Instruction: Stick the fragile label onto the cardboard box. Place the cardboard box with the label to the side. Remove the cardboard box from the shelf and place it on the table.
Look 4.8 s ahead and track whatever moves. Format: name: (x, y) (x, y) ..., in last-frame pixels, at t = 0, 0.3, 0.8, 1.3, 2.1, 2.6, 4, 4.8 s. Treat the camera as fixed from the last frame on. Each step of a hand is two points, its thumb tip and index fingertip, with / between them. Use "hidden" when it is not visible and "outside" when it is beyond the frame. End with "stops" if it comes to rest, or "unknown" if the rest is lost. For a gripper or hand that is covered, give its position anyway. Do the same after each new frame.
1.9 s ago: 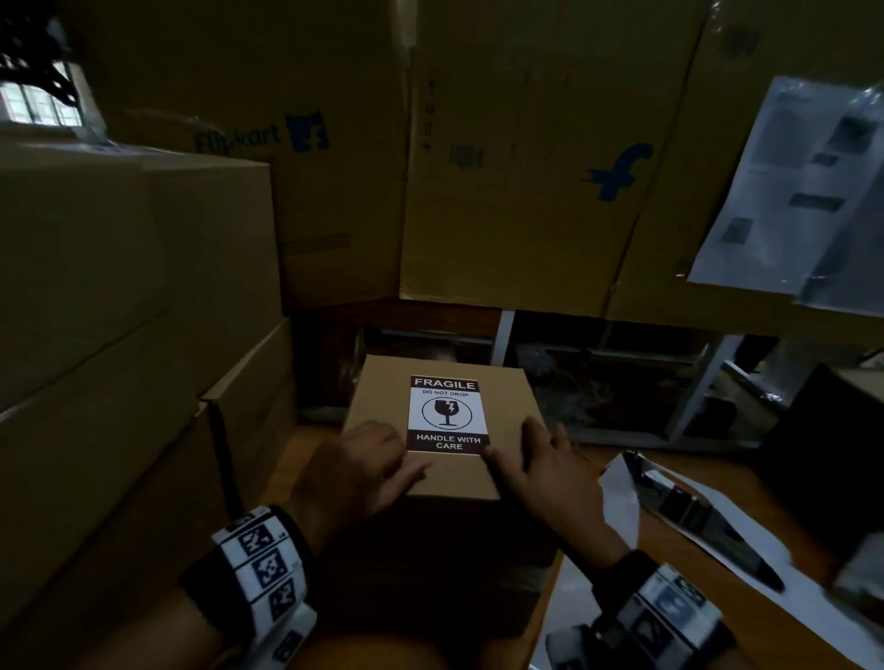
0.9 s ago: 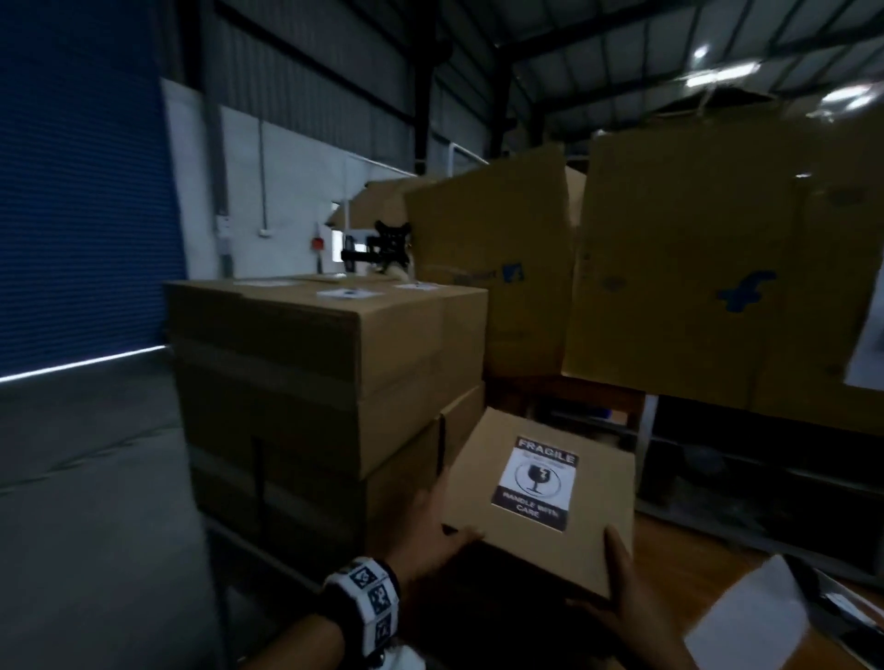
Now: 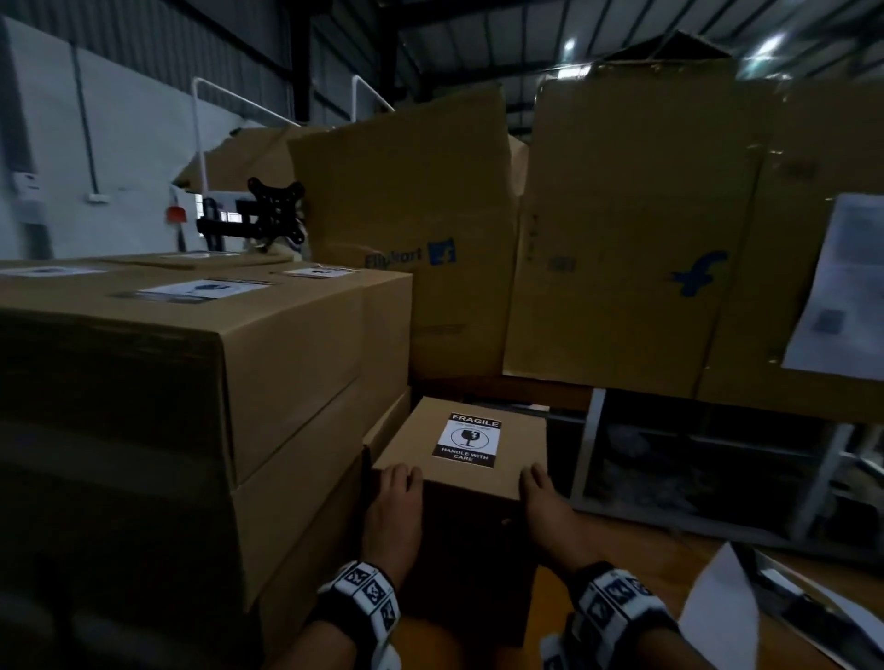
cardboard box with fragile label: (463, 504) (448, 477) (445, 474) (423, 464) stops
small brown cardboard box: outside outside outside outside outside outside outside (689, 562)
left hand: (409, 497)/(416, 456) (404, 474)/(411, 432) (433, 466)/(425, 443) (743, 595)/(728, 531) outside outside outside (853, 589)/(738, 488)
right hand: (507, 511)/(528, 457) (495, 483)/(509, 437) (519, 481)/(533, 431) (876, 629)/outside outside outside outside outside

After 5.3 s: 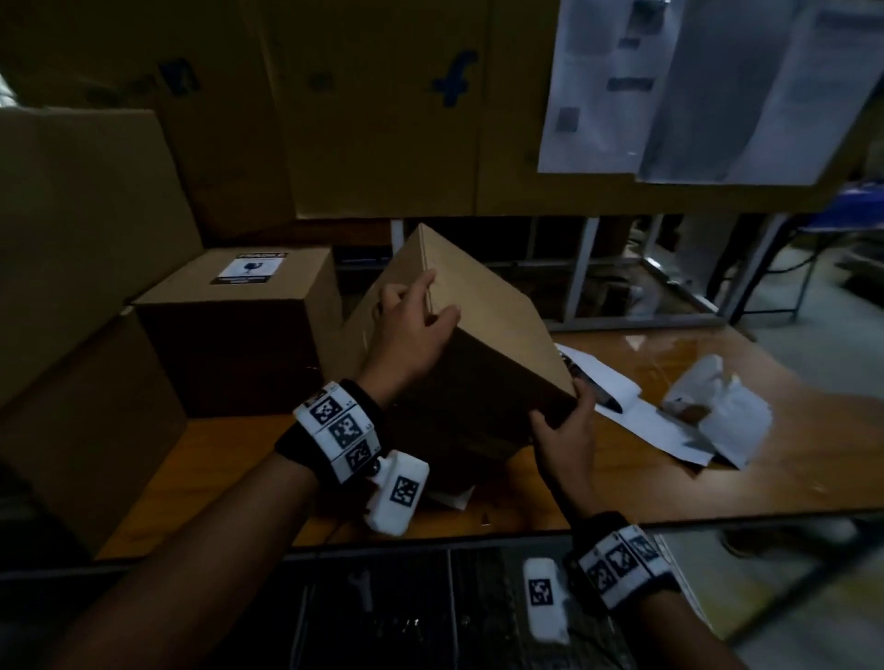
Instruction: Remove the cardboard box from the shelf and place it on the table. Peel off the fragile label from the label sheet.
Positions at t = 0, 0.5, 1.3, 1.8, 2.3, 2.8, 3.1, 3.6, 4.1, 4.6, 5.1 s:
small brown cardboard box: (456, 359) (568, 377) (450, 375) (436, 377) (423, 370) (388, 392) stops
long white label sheet strip: (580, 366) (580, 366) (580, 366) (580, 366) (560, 325) (570, 321) (573, 319) (593, 345) (596, 340) (602, 339) (595, 341)
fragile label: hidden hidden hidden hidden hidden hidden hidden (613, 315) (598, 303) stops
left hand: (457, 299)/(432, 267) (519, 344)/(503, 321) (412, 337)/(411, 317) (431, 329)/(432, 319) (543, 314)/(529, 302) (592, 337)/(571, 325) (574, 326)/(538, 299) (592, 324)/(591, 328) (590, 326)/(590, 325) (599, 328)/(603, 326) (593, 338)/(592, 334)
right hand: (536, 411)/(579, 378) (648, 384)/(683, 341) (558, 390)/(575, 347) (524, 389)/(532, 345) (574, 361)/(586, 339) (608, 359)/(606, 353) (634, 314)/(633, 315) (635, 266)/(629, 256) (599, 305)/(592, 305) (596, 311)/(590, 313) (611, 299)/(613, 306)

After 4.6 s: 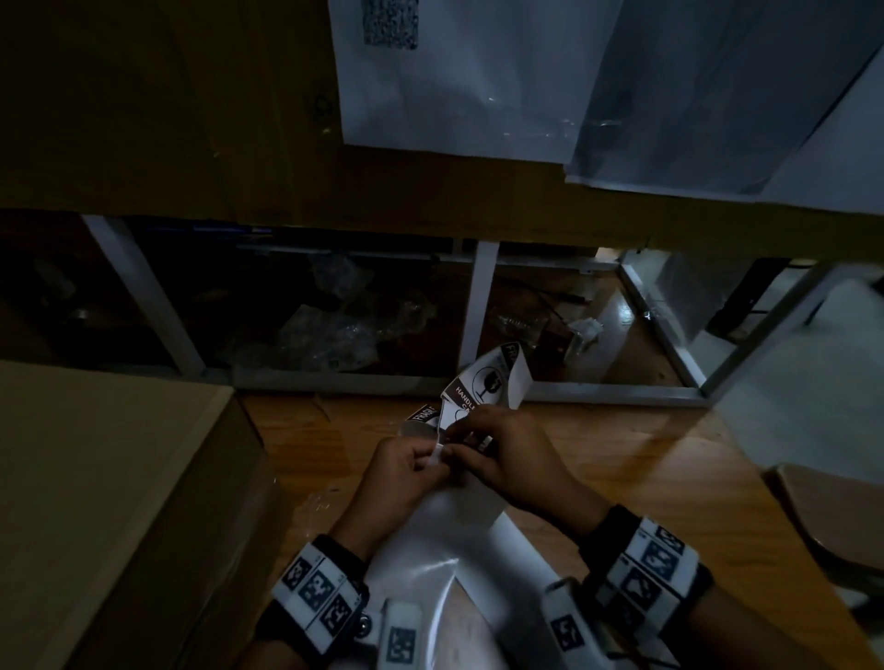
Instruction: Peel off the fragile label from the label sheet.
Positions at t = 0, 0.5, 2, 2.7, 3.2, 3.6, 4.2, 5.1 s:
long white label sheet strip: (449, 504) (450, 485) (454, 494) (439, 497) (440, 483) (447, 433) (446, 458) (446, 437)
fragile label: (470, 407) (483, 402) (506, 440) (489, 456) (500, 453) (586, 394) (612, 431) outside
left hand: (457, 468)/(464, 466) (446, 482)/(451, 467) (438, 485)/(462, 449) (450, 456)/(459, 446) (441, 448)/(447, 435) (419, 448)/(422, 435) (408, 474)/(412, 476) outside
right hand: (445, 448)/(443, 441) (501, 401)/(499, 418) (525, 419)/(518, 407) (482, 453)/(481, 439) (509, 435)/(515, 445) (620, 364)/(620, 376) (631, 392)/(620, 405) outside

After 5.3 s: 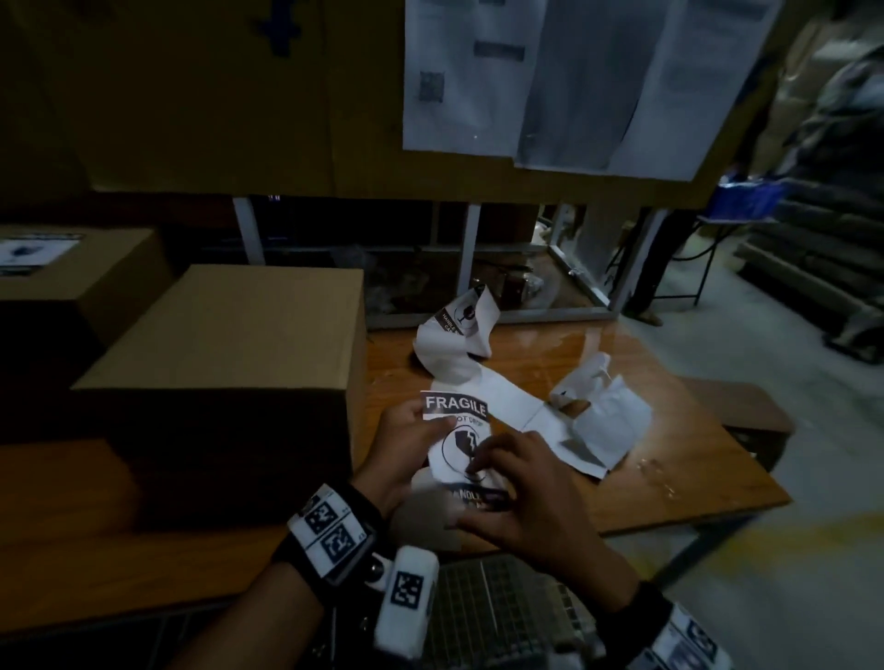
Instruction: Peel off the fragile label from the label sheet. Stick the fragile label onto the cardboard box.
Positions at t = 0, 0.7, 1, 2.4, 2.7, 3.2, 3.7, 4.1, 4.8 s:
fragile label: (463, 446) (316, 360) (239, 291) (275, 329) (278, 327) (269, 324) stops
left hand: (453, 420)/(457, 409) (277, 310)/(286, 291) (165, 247)/(175, 235) (228, 302)/(249, 249) (231, 302)/(247, 274) (228, 339)/(239, 317) (192, 349)/(223, 304) (164, 326)/(213, 300) (213, 349)/(226, 291)
right hand: (452, 513)/(473, 476) (352, 335)/(361, 330) (254, 255)/(258, 251) (268, 312)/(283, 304) (268, 317)/(287, 301) (259, 324)/(266, 305) (257, 345)/(271, 323) (243, 350)/(257, 278) (254, 339)/(280, 302)

